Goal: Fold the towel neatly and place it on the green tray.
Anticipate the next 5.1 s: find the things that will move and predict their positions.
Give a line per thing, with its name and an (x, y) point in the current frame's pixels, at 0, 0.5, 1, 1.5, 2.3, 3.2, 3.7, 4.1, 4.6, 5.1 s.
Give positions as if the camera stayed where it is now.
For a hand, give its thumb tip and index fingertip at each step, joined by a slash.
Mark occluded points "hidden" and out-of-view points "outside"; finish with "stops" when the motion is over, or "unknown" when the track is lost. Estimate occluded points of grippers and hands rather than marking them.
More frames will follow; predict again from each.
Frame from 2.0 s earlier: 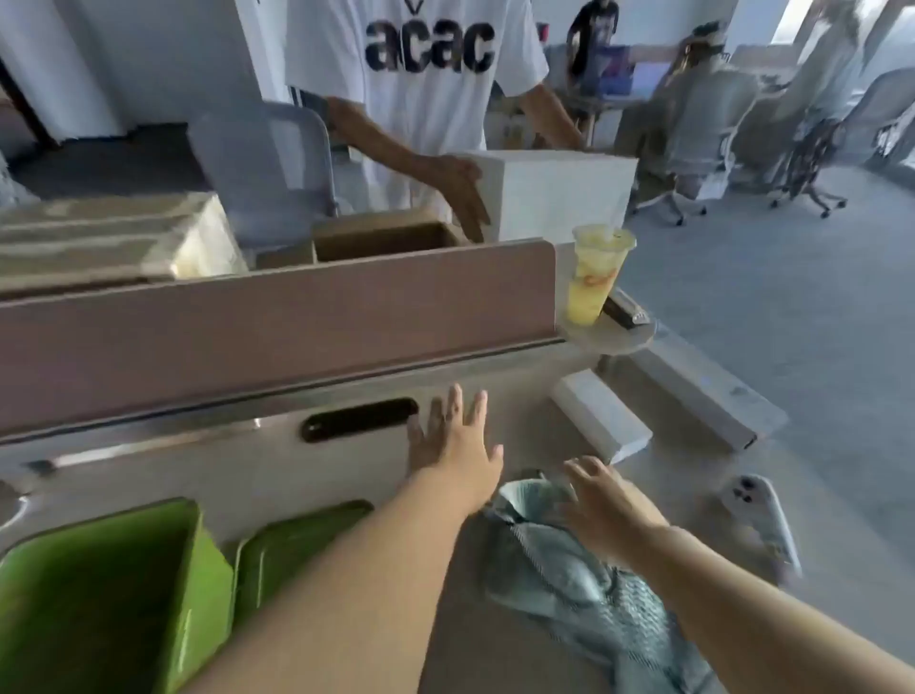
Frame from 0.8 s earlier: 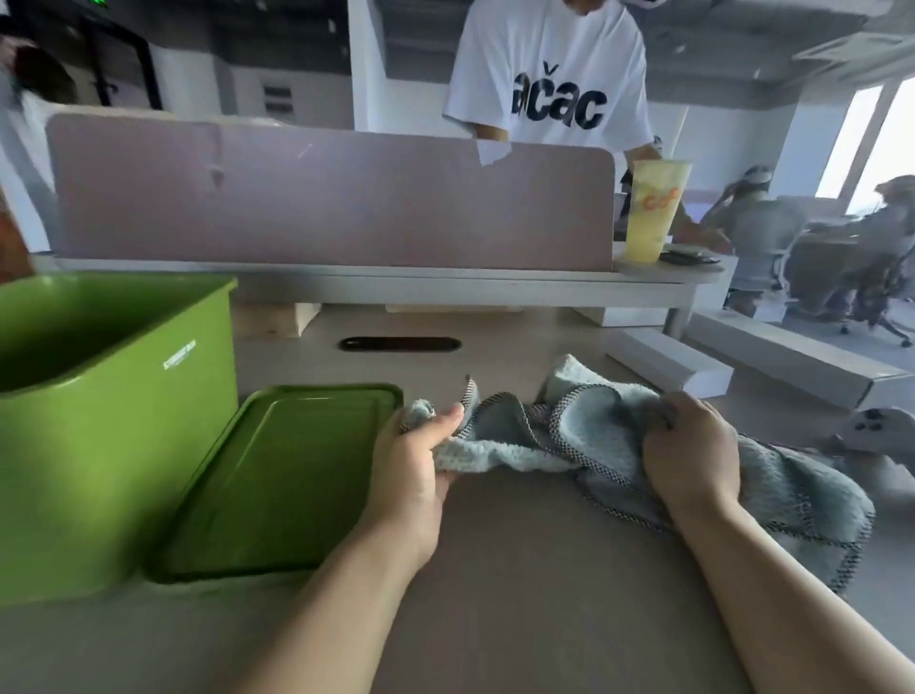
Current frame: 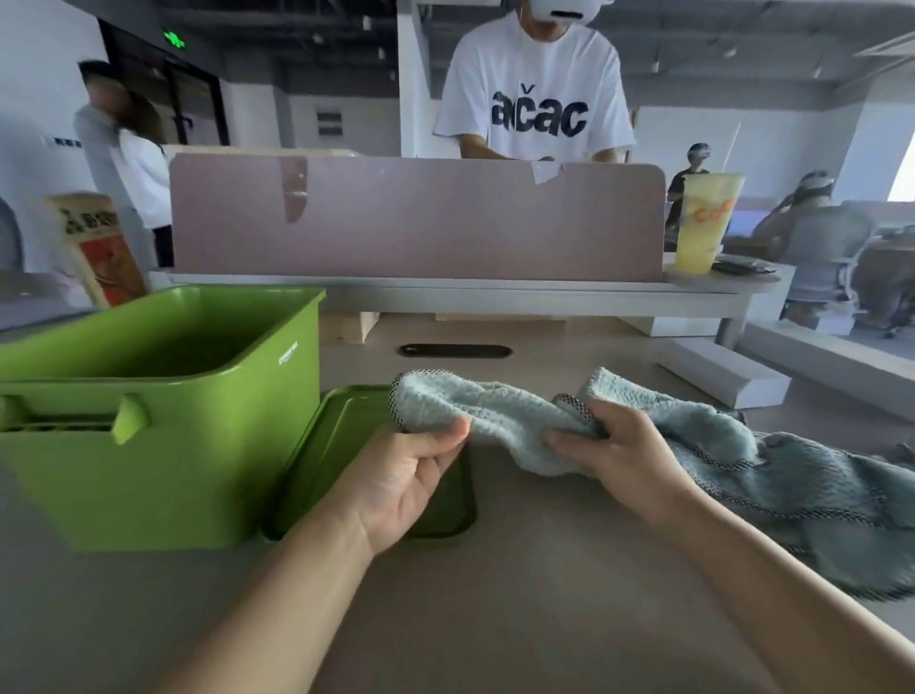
gray-green towel with checkered trim: (497, 415) (516, 484) (512, 483) (510, 427) (520, 564) (502, 541) (497, 540) (496, 539) (519, 537) (529, 534)
left hand: (467, 422)/(471, 395) (426, 371)/(484, 401) (405, 376)/(410, 386) (390, 395)/(388, 361) (424, 417)/(443, 420) (447, 423)/(450, 378) (439, 398)/(458, 417) (444, 399)/(467, 422) (494, 447)/(507, 454) (465, 425)/(493, 436)
right hand: (541, 437)/(551, 436) (586, 368)/(546, 387) (569, 420)/(565, 404) (613, 385)/(605, 357) (553, 420)/(532, 491) (510, 427)/(501, 398) (504, 427)/(509, 399) (519, 414)/(519, 419) (560, 393)/(565, 389) (555, 403)/(525, 419)

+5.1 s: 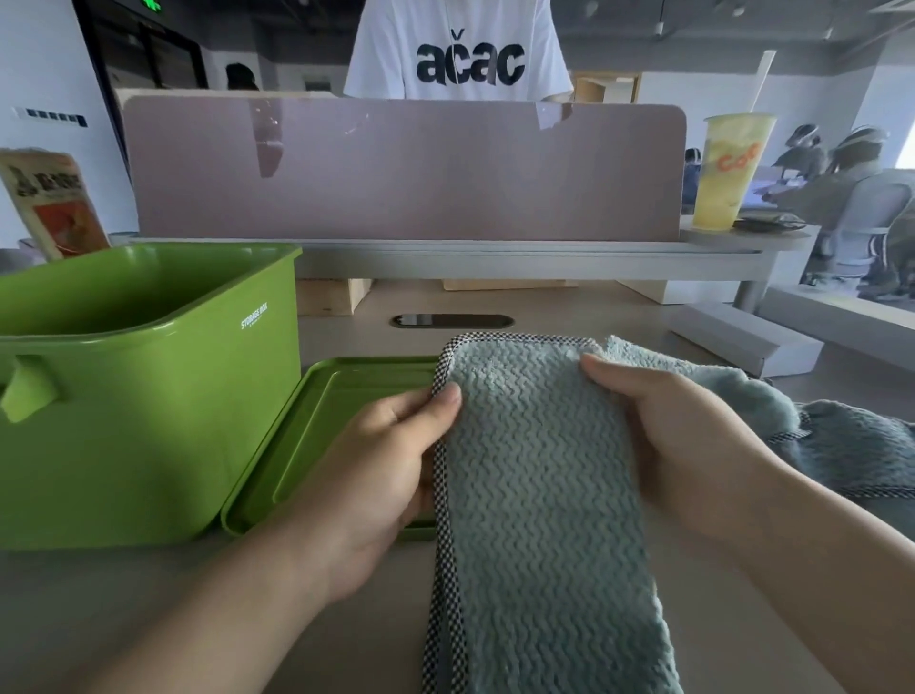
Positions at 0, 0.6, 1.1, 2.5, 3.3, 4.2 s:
gray-green towel with checkered trim: (543, 522) (528, 527) (515, 499) (442, 431) (490, 429) (502, 406)
left hand: (463, 394)/(498, 406) (469, 398)/(501, 408) (467, 394)/(498, 398) (370, 341)/(390, 322) (439, 355)/(408, 320) (421, 341)/(423, 310)
right hand: (571, 366)/(535, 386) (559, 386)/(523, 401) (550, 390)/(527, 405) (514, 405)/(470, 426) (570, 381)/(537, 348) (579, 347)/(579, 320)

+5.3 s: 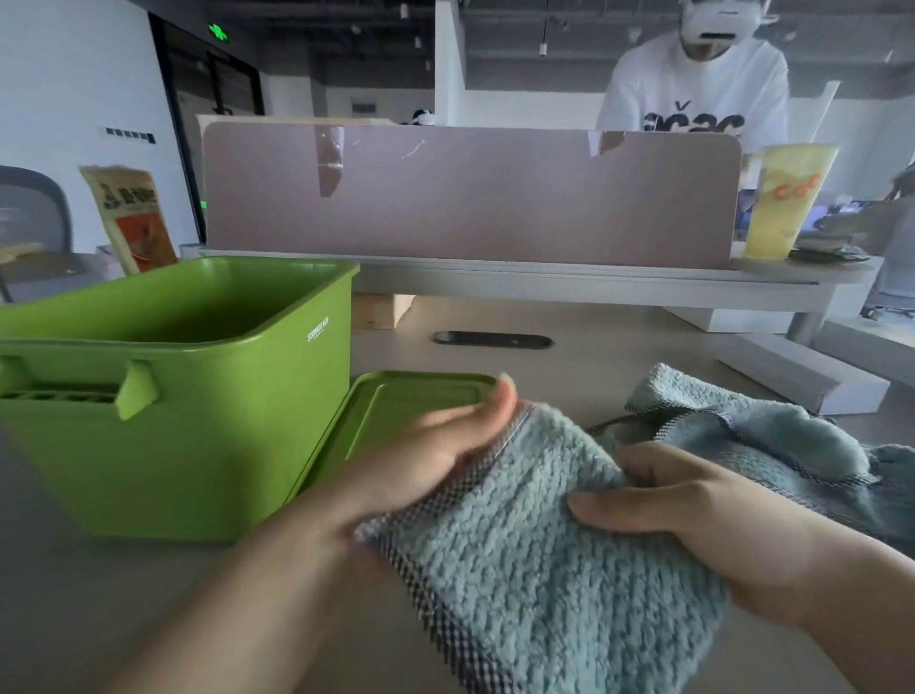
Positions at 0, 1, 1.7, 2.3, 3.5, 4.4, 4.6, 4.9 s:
gray-green towel with checkered trim: (550, 558) (560, 477) (566, 486) (572, 459) (543, 452) (466, 441) (422, 423) (430, 440)
left hand: (500, 366)/(557, 436) (494, 372)/(528, 395) (499, 391)/(527, 409) (510, 389)/(513, 430) (468, 413)/(499, 377) (428, 401)/(424, 403) (382, 402)/(372, 378) (379, 440)/(380, 380)
right hand: (577, 520)/(550, 531) (605, 426)/(607, 364) (639, 402)/(631, 371) (637, 392)/(597, 402) (609, 442)/(597, 409) (520, 419)/(489, 431) (467, 418)/(462, 422) (480, 442)/(468, 445)

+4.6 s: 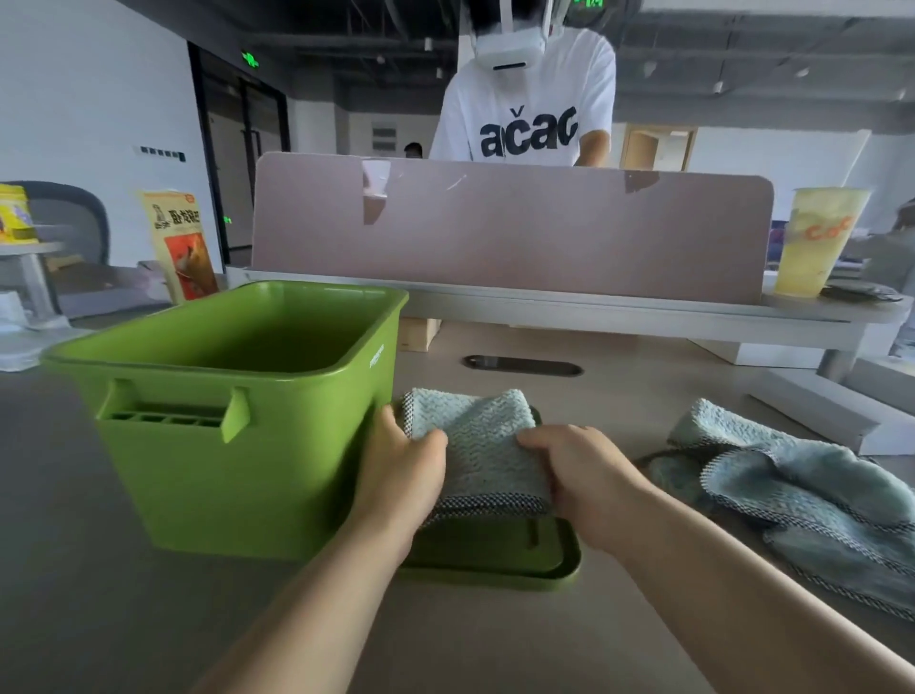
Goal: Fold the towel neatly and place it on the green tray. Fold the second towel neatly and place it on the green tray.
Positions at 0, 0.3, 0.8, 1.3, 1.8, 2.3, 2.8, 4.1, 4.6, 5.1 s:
gray-green towel with checkered trim: (479, 452) (485, 469) (490, 485) stops
gray-green towel with checkered trim: (779, 469) (779, 469) (779, 469) (779, 469) (779, 469) (779, 469) (845, 480) (855, 439) (790, 507) outside
left hand: (437, 430)/(425, 404) (431, 466)/(430, 406) (433, 437)/(440, 406) (444, 465)/(440, 428) (441, 464)/(429, 430) (507, 438)/(504, 402) (712, 431)/(715, 472) (696, 353)/(734, 368) (620, 430)/(667, 471) (570, 380)/(637, 390)
right hand: (516, 448)/(509, 450) (528, 472)/(514, 474) (542, 455)/(521, 438) (496, 468)/(500, 429) (504, 463)/(527, 428) (678, 468)/(686, 411) (751, 503)/(726, 494) (711, 468)/(731, 449) (724, 477)/(754, 377) (807, 447)/(757, 438)

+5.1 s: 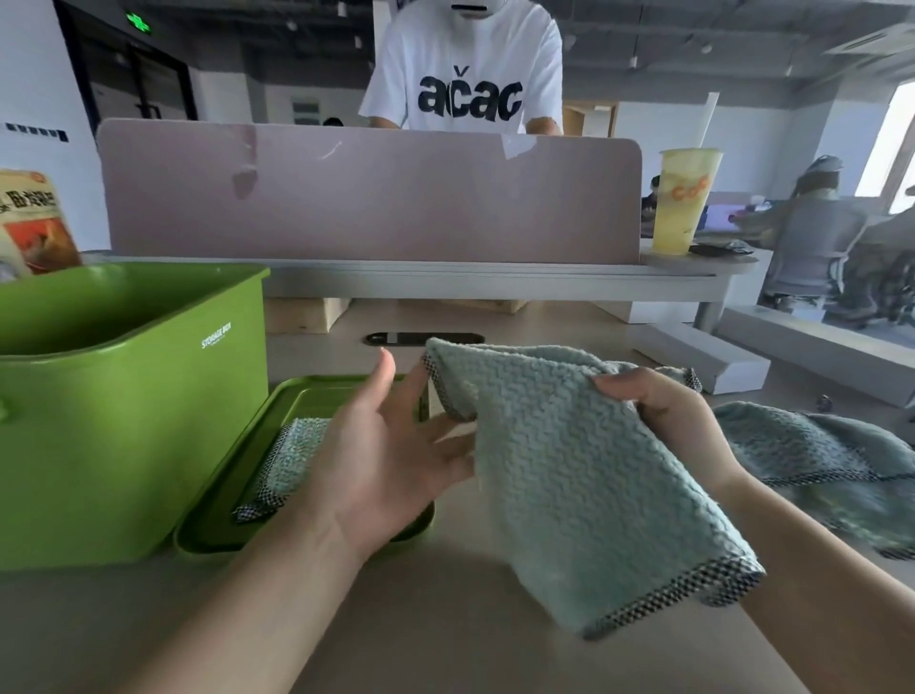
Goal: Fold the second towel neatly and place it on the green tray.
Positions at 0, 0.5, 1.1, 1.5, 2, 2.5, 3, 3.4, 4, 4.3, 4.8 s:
gray-green towel with checkered trim: (586, 479) (611, 451) (597, 452) (591, 474) (520, 460) (498, 427) (509, 402) (512, 375) (463, 480) (472, 492) (523, 509)
left hand: (403, 342)/(473, 348) (490, 387)/(530, 468) (500, 397)/(528, 420) (464, 386)/(508, 428) (419, 367)/(409, 355) (386, 348)/(380, 330) (396, 354)/(386, 318) (363, 316)/(341, 302) (428, 362)/(419, 358) (491, 448)/(510, 377) (430, 365)/(440, 381)
right hand: (601, 385)/(552, 380) (642, 356)/(608, 366) (634, 355)/(611, 375) (630, 364)/(588, 371) (623, 339)/(591, 362) (634, 355)/(627, 339) (651, 344)/(649, 311) (658, 340)/(655, 340) (580, 423)/(576, 411) (512, 460)/(492, 394) (526, 435)/(508, 448)

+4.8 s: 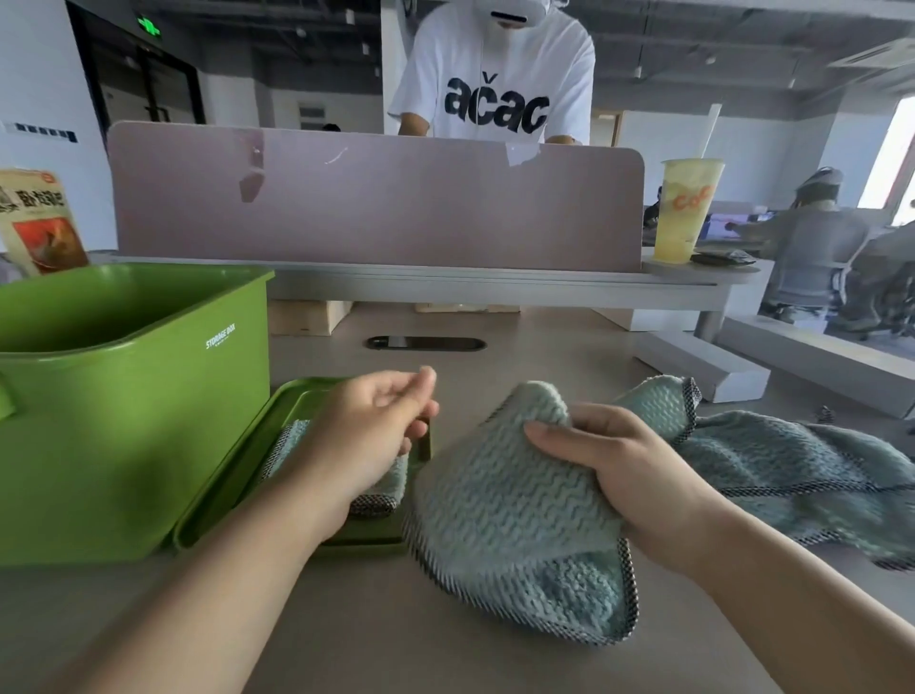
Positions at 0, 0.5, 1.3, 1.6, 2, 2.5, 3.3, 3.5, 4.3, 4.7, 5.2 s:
gray-green towel with checkered trim: (522, 515) (533, 464) (488, 486) (537, 498) (518, 489) (483, 451) (506, 459) (490, 463) (497, 434) (508, 432) (531, 458)
left hand: (431, 369)/(441, 386) (477, 384)/(484, 384) (436, 353)/(461, 367) (466, 384)/(493, 369) (443, 359)/(484, 379) (420, 372)/(444, 351) (432, 361)/(401, 318) (436, 355)/(431, 337) (442, 359)/(444, 333) (453, 372)/(442, 332) (460, 346)/(481, 372)
right hand: (526, 440)/(507, 454) (564, 433)/(526, 400) (516, 444)/(504, 453) (551, 397)/(529, 414) (544, 422)/(521, 427) (540, 424)/(513, 435) (560, 419)/(539, 381) (560, 421)/(537, 385) (569, 392)/(571, 353) (591, 379)/(579, 347) (597, 362)/(575, 387)

